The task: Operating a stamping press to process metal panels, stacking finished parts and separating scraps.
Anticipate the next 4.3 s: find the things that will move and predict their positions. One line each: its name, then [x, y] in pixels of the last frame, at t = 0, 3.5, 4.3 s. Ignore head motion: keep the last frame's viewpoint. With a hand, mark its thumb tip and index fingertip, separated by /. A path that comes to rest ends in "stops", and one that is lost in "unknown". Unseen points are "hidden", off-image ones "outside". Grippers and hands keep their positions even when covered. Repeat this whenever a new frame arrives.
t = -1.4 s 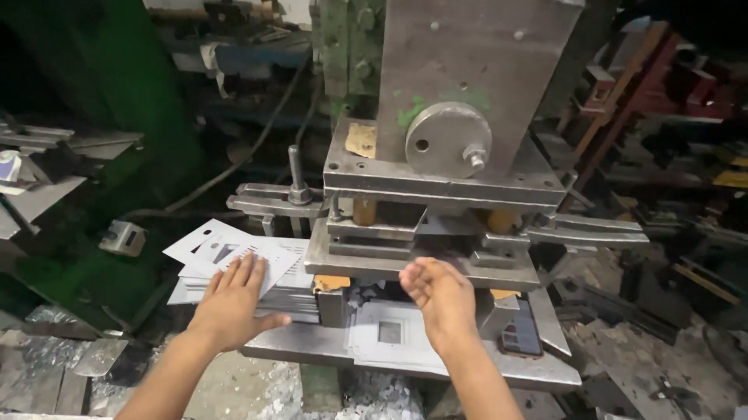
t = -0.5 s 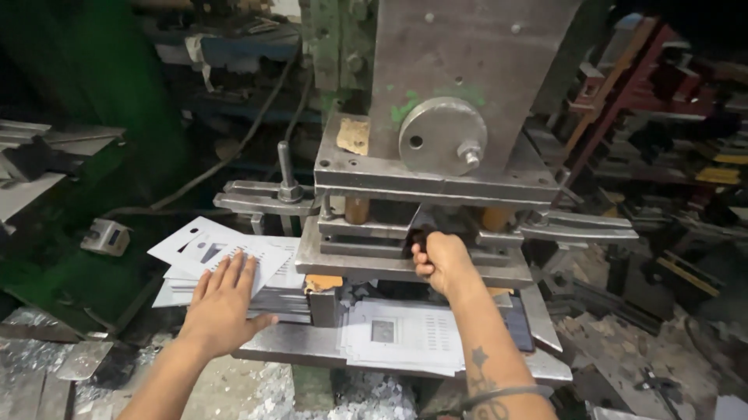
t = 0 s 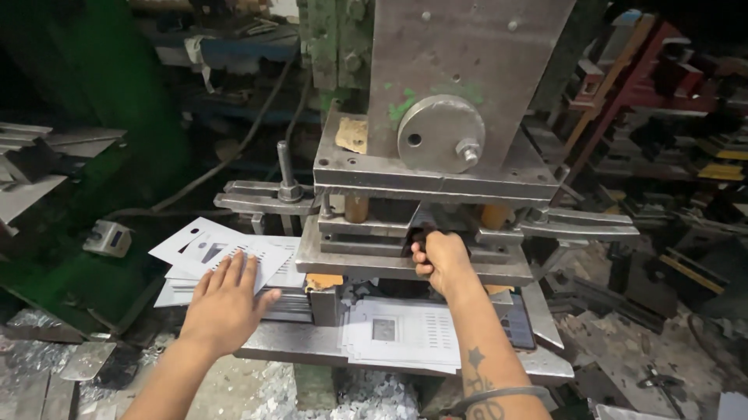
grey slotted metal panel: [231, 255] [418, 237] [419, 239]

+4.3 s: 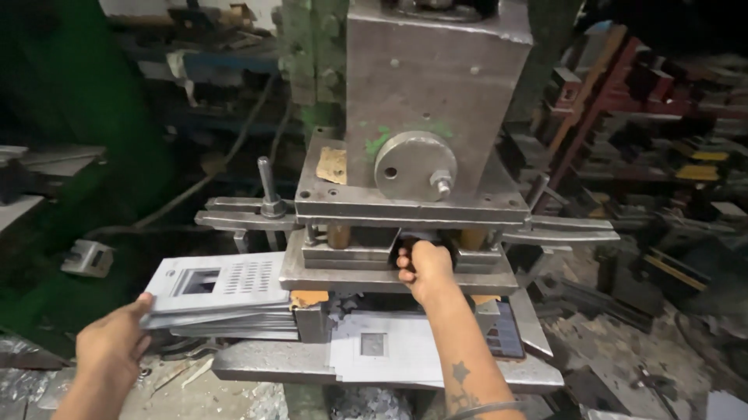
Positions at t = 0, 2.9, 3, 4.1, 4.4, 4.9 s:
grey slotted metal panel: [403, 247] [388, 344] [388, 344] [388, 344] [388, 344] hidden
grey slotted metal panel: [220, 281] [400, 246] [402, 248] [398, 252] [399, 247] [395, 344]
grey slotted metal panel: hidden [195, 301] [195, 301] [171, 314] [174, 314] [305, 316]
right hand: [412, 246]/[409, 244] [409, 251]/[400, 248] [415, 252]/[407, 248] [410, 254]/[402, 247] [414, 252]/[409, 251] [411, 376]/[403, 383]

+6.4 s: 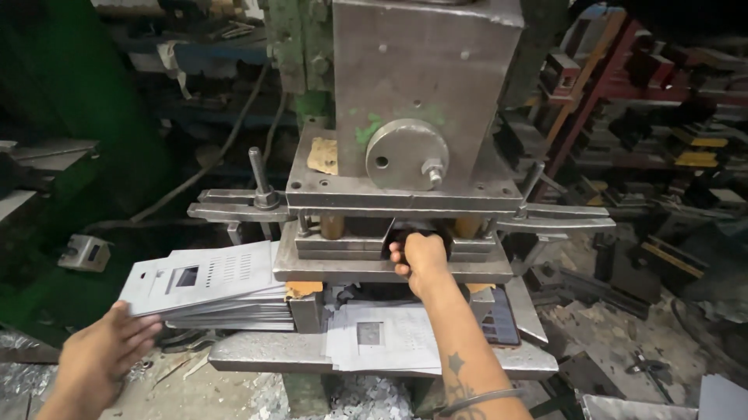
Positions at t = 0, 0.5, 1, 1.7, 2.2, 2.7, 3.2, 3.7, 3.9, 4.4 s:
grey slotted metal panel: [397, 240] [394, 265] [393, 335] [387, 332] stops
grey slotted metal panel: [205, 278] [129, 312] [358, 281] [396, 234] stops
left hand: [118, 307]/[134, 313] [34, 369]/[46, 368] [272, 299]/[288, 296] [184, 342]/[209, 348] [123, 297]/[131, 308] [116, 301]/[131, 312] [124, 299]/[133, 309] stops
right hand: [410, 242]/[400, 239] [421, 288]/[408, 296] [401, 354]/[393, 352] [416, 235]/[407, 231] [411, 239]/[402, 239] [409, 238]/[402, 237] [406, 230]/[399, 236] [407, 227]/[399, 236] [407, 234]/[398, 238] [406, 235]/[398, 233]

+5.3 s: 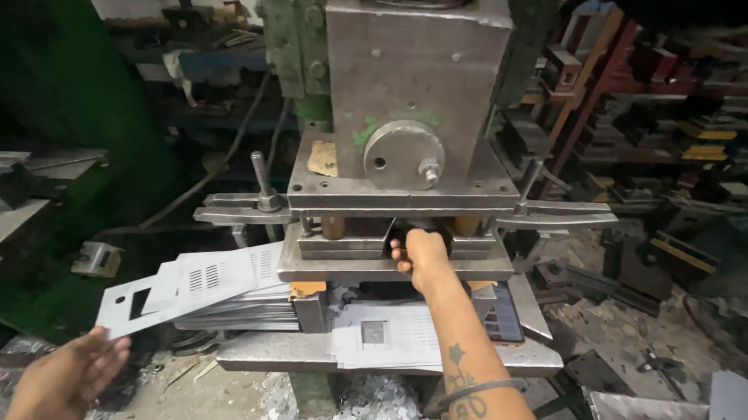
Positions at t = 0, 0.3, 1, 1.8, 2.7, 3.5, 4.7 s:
grey slotted metal panel: [397, 239] [394, 242] [392, 331] [392, 331] [392, 331] hidden hidden
grey slotted metal panel: [178, 292] [164, 301] [405, 249] [404, 234] [402, 239] [402, 325] [395, 329]
grey slotted metal panel: hidden hidden [227, 270] [227, 270] [178, 291] [259, 284] [402, 232]
left hand: [93, 332]/[107, 338] [75, 353]/[84, 358] [330, 267]/[343, 266] [197, 390]/[212, 382] [105, 327]/[112, 324] [166, 331]/[188, 326] [128, 322]/[137, 325]
right hand: [410, 237]/[398, 234] [416, 248]/[410, 254] [412, 287]/[399, 282] [415, 239]/[408, 235] [414, 241]/[404, 239] [432, 353]/[421, 362] [415, 238]/[407, 238]

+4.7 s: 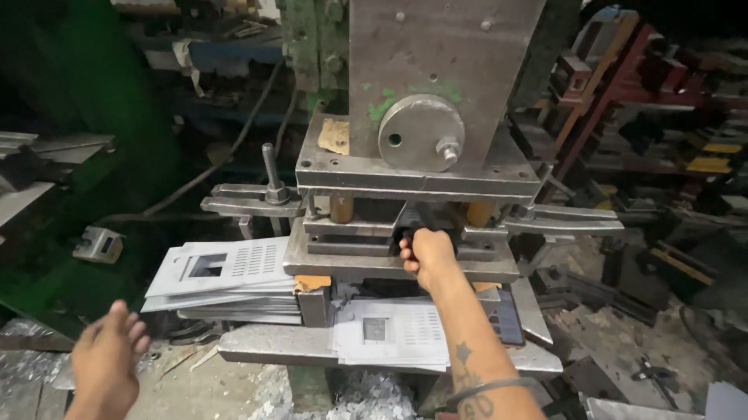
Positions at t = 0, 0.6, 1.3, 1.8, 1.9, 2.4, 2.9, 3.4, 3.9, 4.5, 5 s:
grey slotted metal panel: [404, 234] [404, 239] [403, 253] [400, 333] [395, 334] [395, 334] [395, 334] [395, 334] [395, 334] [395, 334] hidden
grey slotted metal panel: [222, 266] [179, 276] [131, 314] [361, 276] [394, 269] [407, 232] [408, 235] [406, 237] [405, 239] [405, 241] [401, 341]
grey slotted metal panel: hidden hidden hidden [223, 265] [223, 265] [223, 265] [223, 265] [225, 266] [177, 282] [152, 305] [339, 295]
left hand: [124, 312]/[133, 316] [103, 303]/[110, 307] [38, 371]/[41, 371] [271, 304]/[283, 301] [316, 284]/[327, 282] [270, 318]/[283, 313] [126, 311]/[132, 309] [165, 278]/[155, 287] [92, 307]/[103, 311] [64, 361]/[73, 362] [249, 316]/[264, 314]
right hand: [417, 242]/[409, 241] [418, 241]/[407, 243] [429, 270]/[415, 281] [408, 356]/[399, 357] [405, 319]/[393, 314] [424, 237]/[412, 237] [421, 244]/[413, 242] [418, 244]/[410, 243] [415, 243]/[406, 242] [426, 243]/[416, 248] [418, 354]/[407, 365]

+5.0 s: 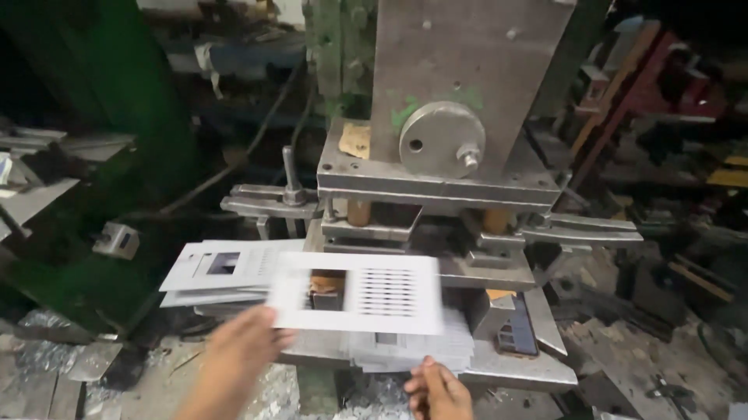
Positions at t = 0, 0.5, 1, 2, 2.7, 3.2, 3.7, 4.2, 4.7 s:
grey slotted metal panel: [354, 292] [424, 236] [425, 237] [416, 265] [412, 335] stops
grey slotted metal panel: [234, 264] [234, 264] [234, 264] [213, 281] [317, 298] [423, 240] stops
grey slotted metal panel: hidden hidden hidden hidden [231, 275] [231, 275] [231, 275] [242, 271] [200, 295]
left hand: [263, 309]/[278, 307] [318, 301]/[333, 298] [152, 294]/[152, 297] [134, 310]/[147, 318] [223, 310]/[237, 312] [344, 276]/[361, 278] [166, 340]/[185, 347] [152, 296]/[165, 304] [131, 340]/[141, 342]
right hand: [428, 356]/[417, 366] [431, 234]/[420, 243] [433, 246]/[427, 244] [441, 286]/[434, 292] [409, 356]/[404, 360] [437, 242]/[427, 242] [432, 242]/[426, 238] [434, 245]/[427, 242] [440, 253]/[434, 257]

